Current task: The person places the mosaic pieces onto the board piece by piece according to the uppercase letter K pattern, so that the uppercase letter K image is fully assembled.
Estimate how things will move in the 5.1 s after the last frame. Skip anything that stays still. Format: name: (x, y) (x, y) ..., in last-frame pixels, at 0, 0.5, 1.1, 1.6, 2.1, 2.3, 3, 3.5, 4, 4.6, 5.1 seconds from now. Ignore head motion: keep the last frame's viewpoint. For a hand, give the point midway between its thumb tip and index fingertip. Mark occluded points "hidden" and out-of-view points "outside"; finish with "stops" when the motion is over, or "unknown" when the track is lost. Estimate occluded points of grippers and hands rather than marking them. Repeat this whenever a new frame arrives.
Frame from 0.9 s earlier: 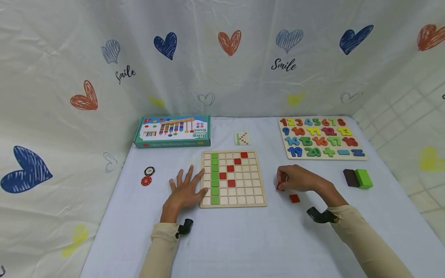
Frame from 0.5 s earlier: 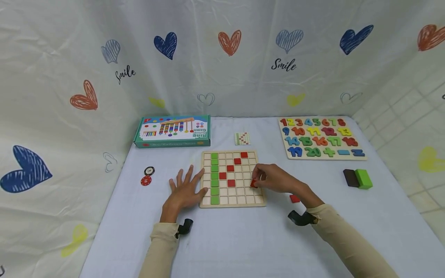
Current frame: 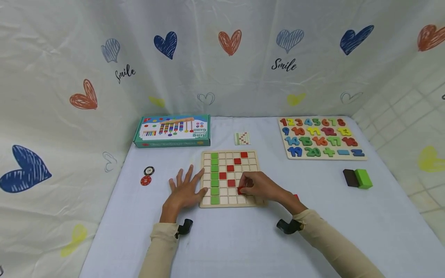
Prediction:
red square mosaic tile: (296, 197) (296, 197) (296, 197) (296, 197) (294, 198) (294, 197) (297, 198) (261, 191) (251, 197) stops
right hand: (246, 191) (246, 193) (262, 192) (296, 199) (298, 200) (298, 200) (300, 196) (267, 190) (256, 197) (256, 198) (256, 202)

